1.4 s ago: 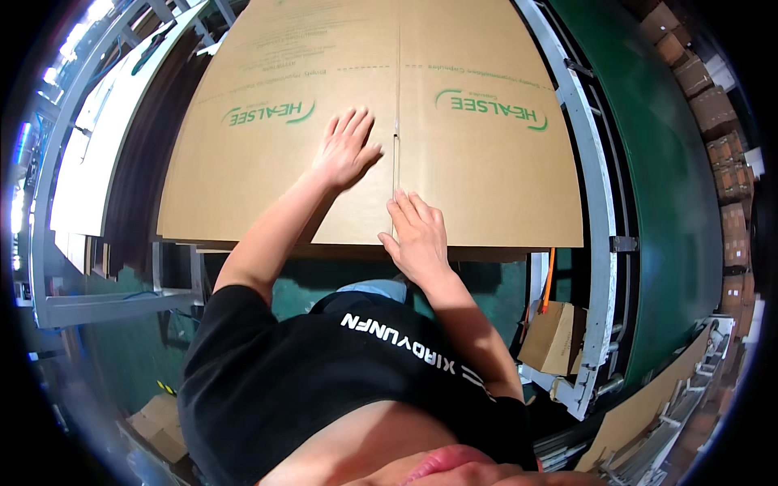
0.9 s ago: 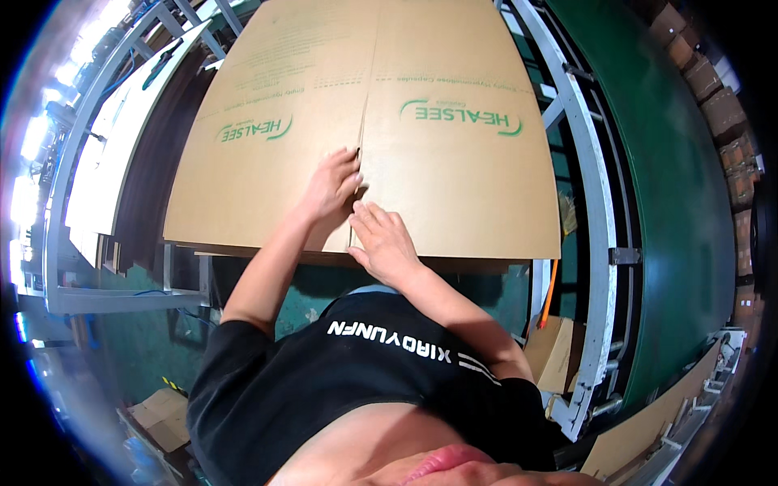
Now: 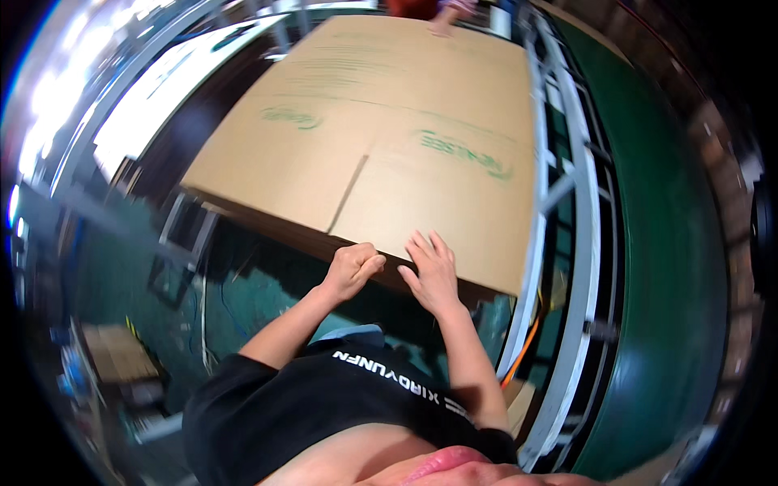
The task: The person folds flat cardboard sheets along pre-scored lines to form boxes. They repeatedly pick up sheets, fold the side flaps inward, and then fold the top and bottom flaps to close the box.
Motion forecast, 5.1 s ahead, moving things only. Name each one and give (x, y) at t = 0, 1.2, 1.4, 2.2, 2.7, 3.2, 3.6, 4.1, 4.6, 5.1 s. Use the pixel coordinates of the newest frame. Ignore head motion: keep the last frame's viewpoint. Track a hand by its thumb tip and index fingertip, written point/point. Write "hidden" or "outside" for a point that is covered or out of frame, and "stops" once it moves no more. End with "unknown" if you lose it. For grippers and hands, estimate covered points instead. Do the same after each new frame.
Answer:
brown cardboard box blank with green HEALSEE print: outside outside outside outside (608, 443) (647, 371) (639, 312) (639, 283) (568, 245) (409, 186)
left hand: (383, 259)/(374, 267) (490, 388)/(500, 380) (472, 381)/(483, 376) (498, 411)/(508, 413) (489, 403)/(499, 403) (476, 379)/(488, 379) (546, 321)/(552, 337) (580, 302)/(579, 295) (401, 283)/(390, 219) (159, 203)/(153, 180)
right hand: (404, 270)/(410, 244) (503, 390)/(514, 378) (505, 392)/(514, 380) outside outside (563, 404)/(566, 396) unknown

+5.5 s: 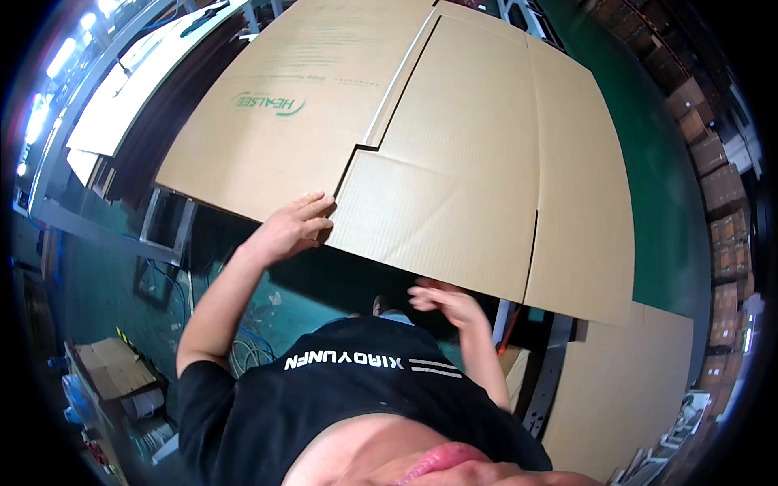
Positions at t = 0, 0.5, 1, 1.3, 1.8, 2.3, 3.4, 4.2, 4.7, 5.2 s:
brown cardboard box blank with green HEALSEE print: (413, 146) (425, 154) (351, 137) (332, 124) (351, 137) (360, 134) (361, 131) (352, 149) (353, 132) (386, 119)
left hand: (314, 244)/(331, 222) (320, 231)/(332, 214) (340, 231)/(343, 211) (319, 226)/(333, 204) (301, 224)/(325, 212) (296, 227)/(321, 222) (294, 222)/(317, 224) (299, 223)/(325, 216) (332, 243)/(351, 204) (320, 230)/(338, 194)
right hand: (425, 292)/(418, 285) (657, 261)/(662, 253) (409, 228)/(397, 202) (451, 202)/(463, 175) (562, 165)/(555, 174) (562, 173)/(551, 180) (564, 170)/(553, 180) (554, 169)/(559, 195) (546, 165)/(548, 184) (519, 172)/(524, 180)

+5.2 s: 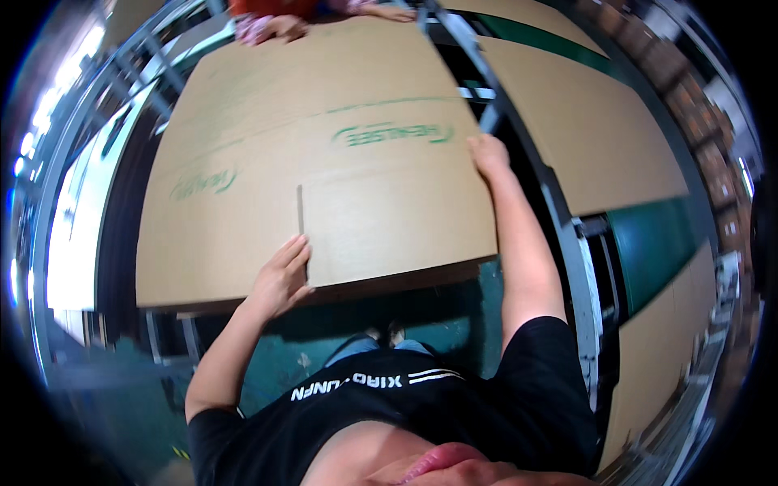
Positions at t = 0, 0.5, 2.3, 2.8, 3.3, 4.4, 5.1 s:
brown cardboard box blank with green HEALSEE print: (316, 158) (641, 263) stops
brown cardboard box blank with green HEALSEE print: (663, 352) (663, 352) (672, 297) (606, 210) (509, 214) (401, 195) (307, 234)
left hand: (307, 290)/(308, 248) (429, 334)/(446, 310) (557, 268)/(563, 276) (580, 257)/(575, 251) (360, 340)/(332, 287) (309, 339)/(316, 329) (327, 340)/(323, 331)
right hand: (468, 140)/(476, 146) (555, 333)/(563, 326) (748, 240)/(749, 216) (624, 291)/(619, 292) (608, 306)/(607, 285) (621, 270)/(611, 264) (381, 319)/(364, 302)

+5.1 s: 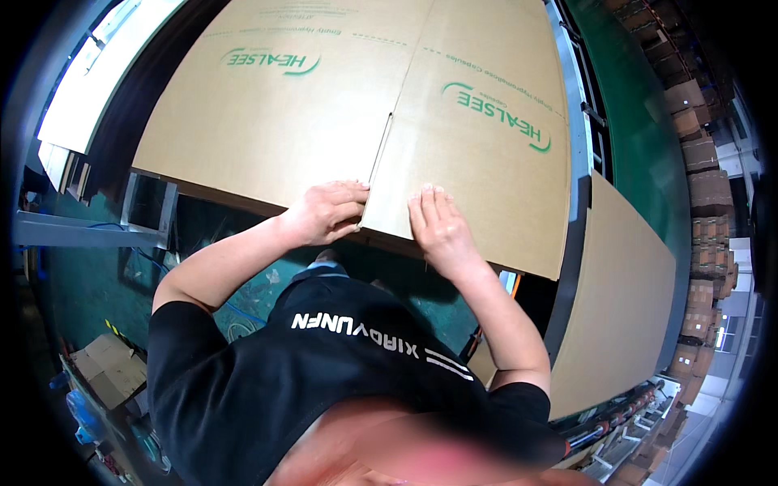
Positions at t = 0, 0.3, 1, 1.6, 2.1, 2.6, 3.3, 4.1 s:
brown cardboard box blank with green HEALSEE print: (377, 115) (353, 90) (366, 84) (366, 99) (368, 104) (363, 90) (482, 98) (645, 232)
left hand: (356, 226)/(361, 213) (357, 226)/(371, 187) (354, 235)/(374, 198) (356, 238)/(375, 202) (358, 237)/(376, 203) (349, 242)/(369, 203) (292, 186)/(315, 158) (510, 274)/(535, 259)
right hand: (426, 224)/(419, 198) (416, 244)/(405, 206) (565, 166)/(564, 173) (569, 161)/(562, 171) (571, 154)/(567, 169) (553, 168)/(554, 173) (510, 144)/(521, 147) (567, 330)/(574, 329)

